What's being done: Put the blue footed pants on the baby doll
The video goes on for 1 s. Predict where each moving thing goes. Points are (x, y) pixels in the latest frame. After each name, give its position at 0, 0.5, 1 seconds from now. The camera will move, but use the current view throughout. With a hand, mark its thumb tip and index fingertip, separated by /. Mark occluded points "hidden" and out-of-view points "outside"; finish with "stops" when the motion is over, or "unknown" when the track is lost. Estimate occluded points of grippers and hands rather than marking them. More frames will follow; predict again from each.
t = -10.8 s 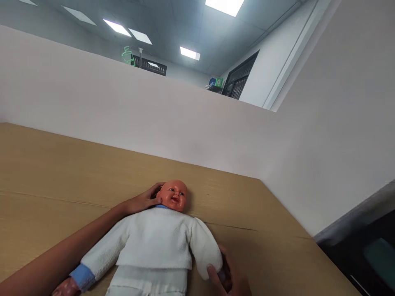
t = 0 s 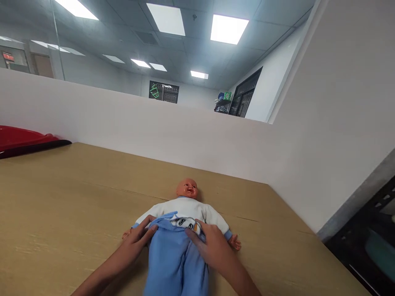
blue overall pants: (177, 257) (188, 245) (194, 243)
left hand: (159, 223)/(163, 220) (191, 223)/(195, 209) (196, 243)/(205, 227)
right hand: (187, 227)/(190, 230) (194, 202)/(187, 204) (208, 222)/(198, 219)

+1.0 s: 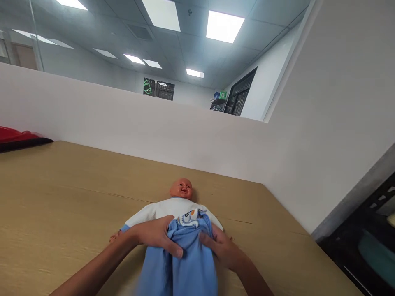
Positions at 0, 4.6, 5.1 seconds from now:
baby doll in white outfit: (177, 213) (177, 226) (184, 227)
blue overall pants: (182, 257) (204, 256) (201, 263)
left hand: (184, 260)/(195, 236) (196, 268)/(206, 227) unknown
right hand: (198, 233)/(188, 227) (215, 246)/(211, 235) (208, 251)/(205, 245)

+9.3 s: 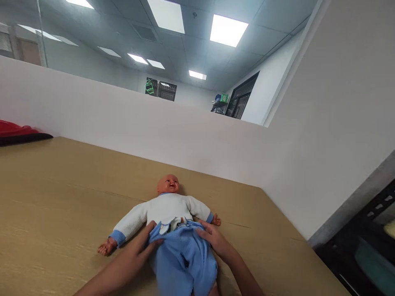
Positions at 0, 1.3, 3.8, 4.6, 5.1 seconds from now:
baby doll in white outfit: (171, 216) (166, 208) hidden (164, 210) (164, 210)
blue overall pants: (184, 255) (163, 229) hidden (165, 242) (159, 237)
right hand: (196, 229)/(193, 232) (183, 205)/(179, 209) unknown

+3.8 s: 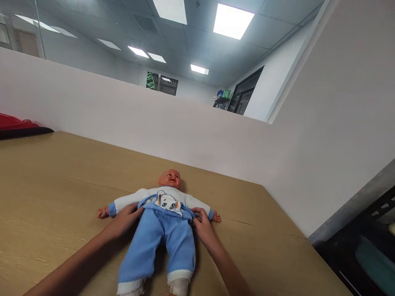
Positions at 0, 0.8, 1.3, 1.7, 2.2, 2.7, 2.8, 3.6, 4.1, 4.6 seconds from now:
baby doll in white outfit: hidden (166, 206) (166, 206) (162, 204) (161, 205) (172, 208) (172, 209) (158, 218) (156, 220) (154, 223)
blue overall pants: hidden (167, 236) (161, 232) (160, 230) (157, 222) (161, 223) (160, 223) (153, 233) (151, 234) (150, 237)

